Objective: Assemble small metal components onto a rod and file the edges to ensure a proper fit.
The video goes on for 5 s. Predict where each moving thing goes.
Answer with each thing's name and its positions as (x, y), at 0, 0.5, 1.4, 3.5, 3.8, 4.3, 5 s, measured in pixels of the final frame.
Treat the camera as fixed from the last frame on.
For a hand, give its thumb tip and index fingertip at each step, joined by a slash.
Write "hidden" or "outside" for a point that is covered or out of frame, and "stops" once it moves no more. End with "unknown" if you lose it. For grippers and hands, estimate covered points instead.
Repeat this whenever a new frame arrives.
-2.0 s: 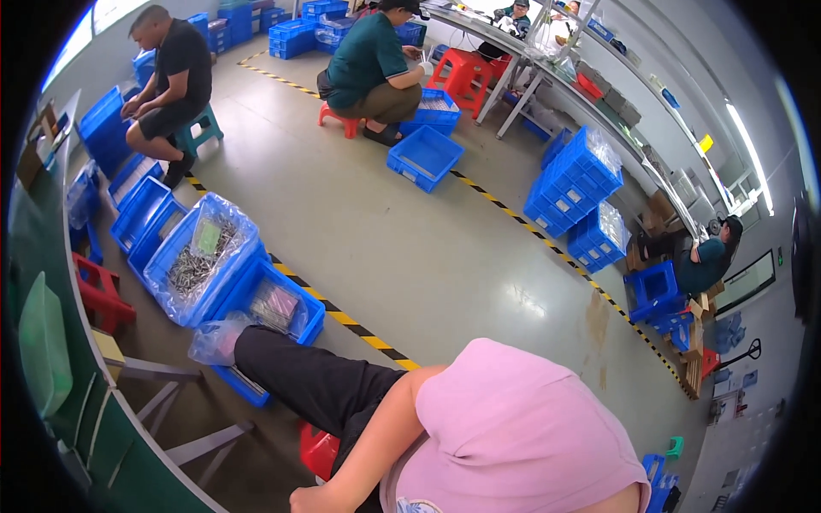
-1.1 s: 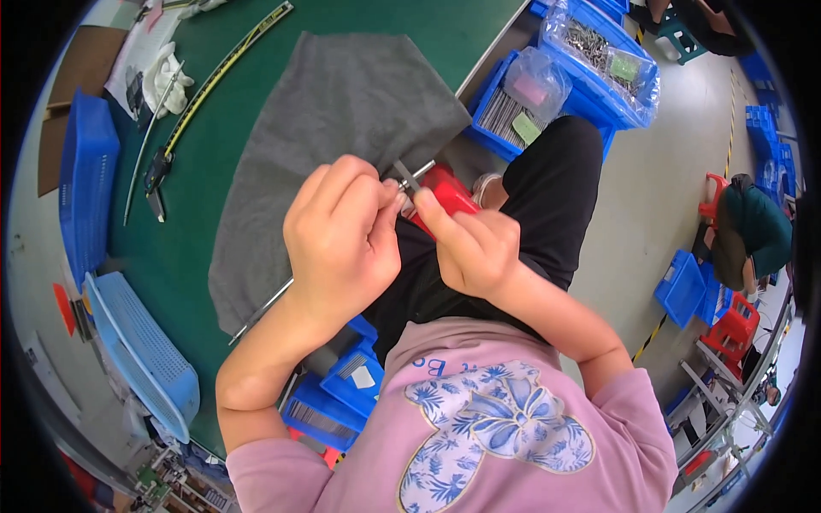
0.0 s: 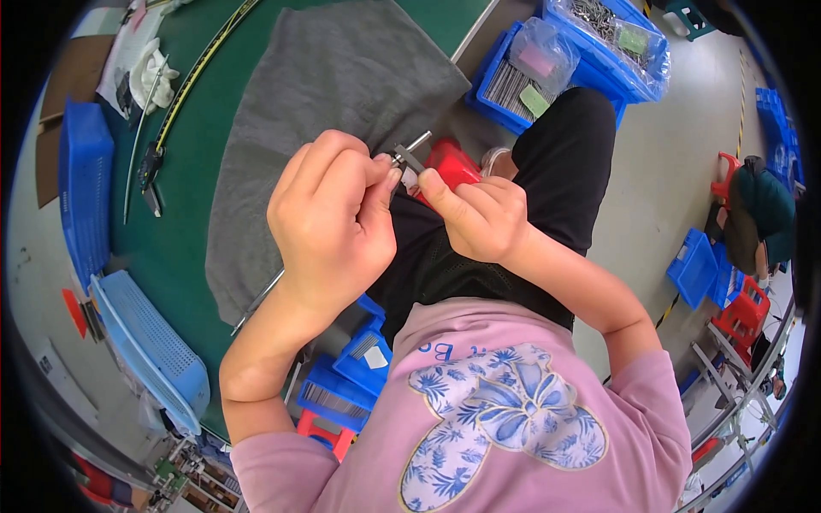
flat metal hand file: (410, 159) (453, 161) (420, 159) (427, 168) (424, 165) (396, 137) (422, 172)
right hand: (443, 193)/(419, 165) (483, 210)/(465, 178) (468, 221)/(440, 178) (485, 235)/(439, 183) (479, 231)/(436, 179) (461, 216)/(422, 166) (468, 223)/(432, 178)

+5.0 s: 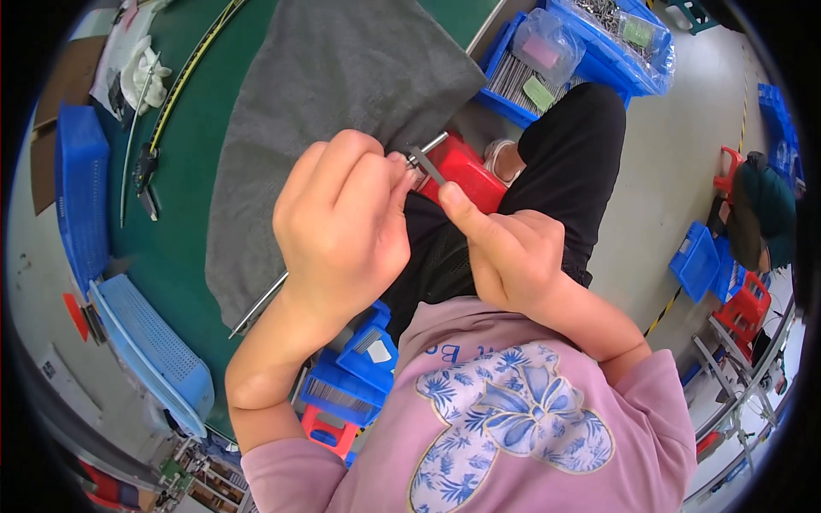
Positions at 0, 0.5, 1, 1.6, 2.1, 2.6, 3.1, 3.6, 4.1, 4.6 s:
long steel rod with collar: (413, 160) (410, 155) (407, 152) (428, 135) (430, 135) (410, 154) (406, 155) (415, 159) (420, 166) (425, 171)
flat metal hand file: (430, 168) (408, 141) (395, 126) (380, 107) (393, 118) (424, 157) (478, 207) (483, 160) (486, 100) (472, 86)
left hand: (399, 172)/(392, 174) (397, 170)/(389, 171) (397, 171)/(389, 172) (397, 170)/(391, 170) (398, 170)/(391, 170) (395, 172)/(386, 173) (390, 171)/(378, 175) (399, 175)/(386, 176) (402, 182)/(391, 181) (405, 187)/(396, 187)
right hand: (477, 220)/(441, 175) (450, 201)/(415, 160) (458, 196)/(424, 152) (449, 198)/(406, 143) (470, 199)/(428, 151) (460, 202)/(432, 164) (506, 232)/(487, 209) (502, 214)/(489, 172) (468, 162)/(472, 145) (449, 144)/(462, 149)

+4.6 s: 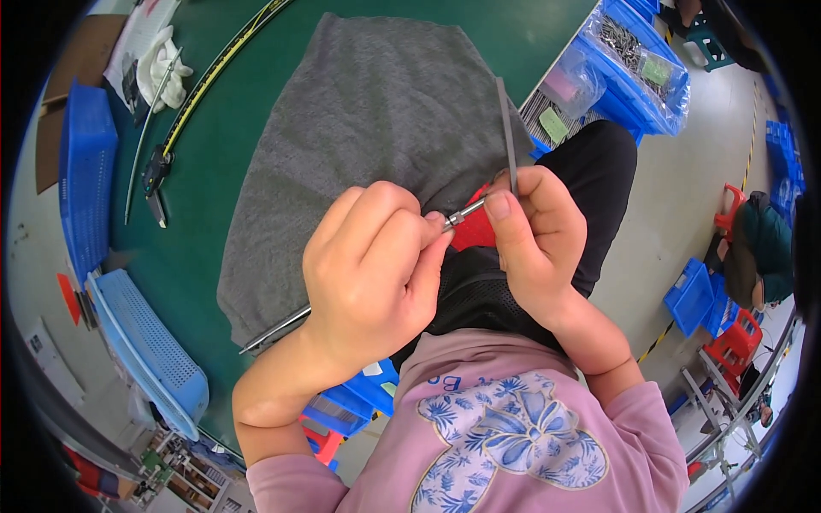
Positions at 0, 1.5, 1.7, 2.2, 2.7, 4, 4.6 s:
long steel rod with collar: (454, 219) (450, 213) (449, 209) (449, 207) (451, 208) (449, 203) (450, 202)
flat metal hand file: (508, 139) (497, 167) (474, 192) (457, 195) (458, 200) (438, 175) (443, 166)
left hand: (431, 232)/(426, 235) (428, 224)/(428, 221) (426, 220)/(425, 218) (431, 217)/(421, 225) (430, 219)/(427, 226) stops
right hand: (479, 195)/(490, 199) (511, 222)/(517, 161) (494, 251)/(484, 205) (495, 255)/(476, 223) (488, 260)/(461, 217) (488, 247)/(462, 207) (475, 231)/(454, 197)

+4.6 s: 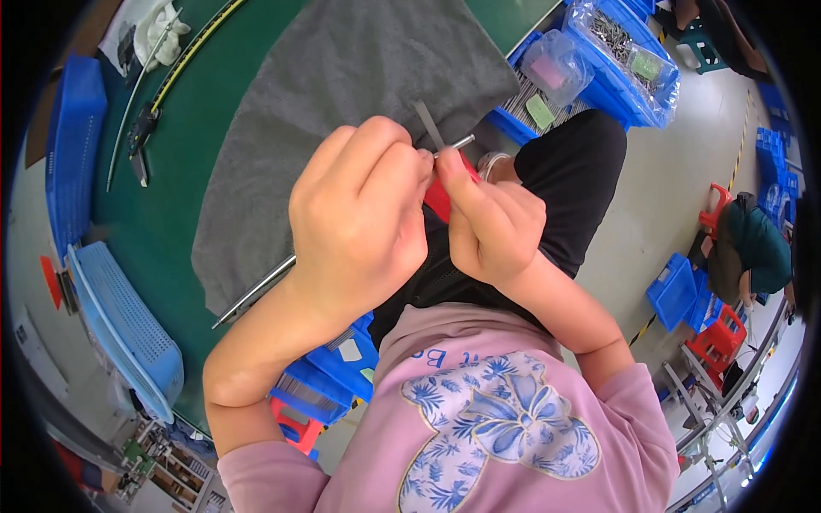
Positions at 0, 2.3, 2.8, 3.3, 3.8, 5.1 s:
long steel rod with collar: (437, 155) (394, 155) (395, 139) (390, 137) (365, 146) (437, 157)
flat metal hand file: (431, 127) hidden (392, 131) (368, 115) (352, 131) (443, 153)
left hand: (413, 173)/(418, 174) (368, 174)/(364, 180) (378, 147)/(363, 159) (386, 145)/(370, 153) (351, 153)/(335, 168) (417, 173)/(413, 173)
right hand: (461, 195)/(442, 155) (418, 216)/(397, 163) (433, 202)/(410, 147) (415, 185)/(390, 128) (397, 203)/(376, 144) (484, 219)/(455, 166)

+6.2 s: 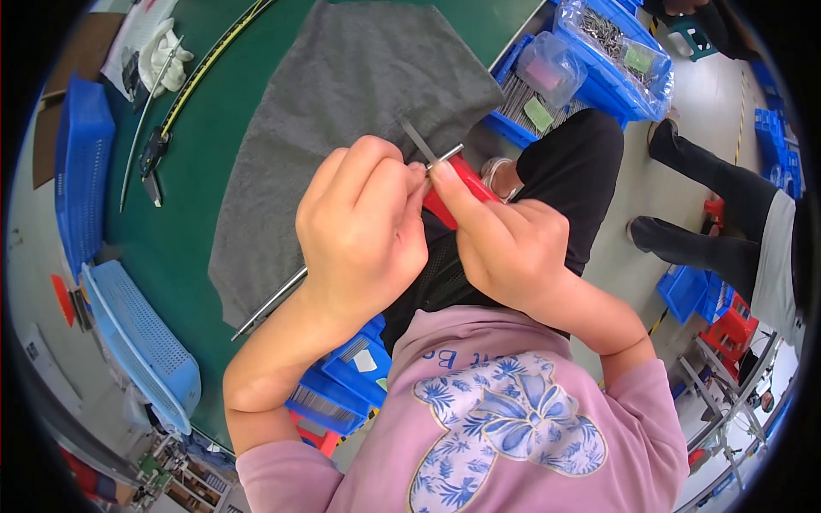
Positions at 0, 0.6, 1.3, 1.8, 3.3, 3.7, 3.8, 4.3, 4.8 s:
long steel rod with collar: (430, 167) (432, 166) (431, 166) hidden (428, 165) (428, 165) (430, 165) (428, 166) (443, 151)
flat metal hand file: (419, 142) (440, 166) (429, 149) (444, 169) (444, 178) (423, 146) (439, 164) (423, 152) (407, 133)
right hand: (473, 220)/(439, 173) (459, 201)/(437, 170) (451, 191)/(433, 172) (461, 196)/(440, 172) (472, 232)/(454, 197) (471, 227)/(440, 178) (473, 232)/(443, 182) (479, 220)/(444, 178) (462, 209)/(427, 167)

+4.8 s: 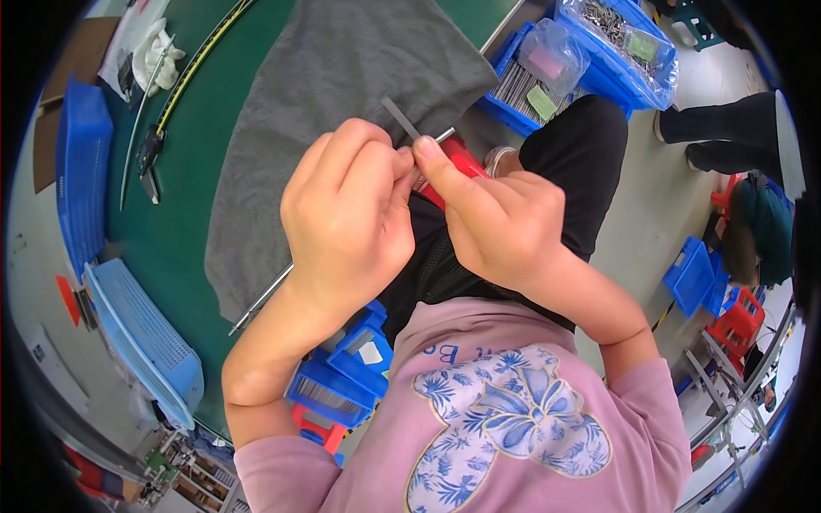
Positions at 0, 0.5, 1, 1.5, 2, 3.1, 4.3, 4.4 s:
long steel rod with collar: (439, 139) (420, 152) (420, 152) (418, 162) (369, 97) (324, 159) (439, 220) (452, 215)
flat metal hand file: (403, 121) (412, 132) (459, 174) (540, 82) (372, 59) outside (536, 35) (537, 31)
grey cloth: (333, 106) (333, 106) (333, 106) (333, 106) (324, 204) (327, 126) (285, 144) (285, 144)
left hand: (404, 171)/(396, 173) (404, 170)/(396, 171) (403, 172)/(392, 173) (397, 175)/(383, 169) (365, 113)/(354, 109) (316, 186)/(296, 180) (421, 235)/(411, 221) (429, 233)/(422, 225)
right hand: (462, 199)/(424, 155) (454, 186)/(424, 156) (488, 204)/(471, 179) (481, 123)/(500, 84) (384, 97)/(382, 82) (410, 51)/(428, 49) (492, 153)/(504, 205) (489, 141)/(510, 203)

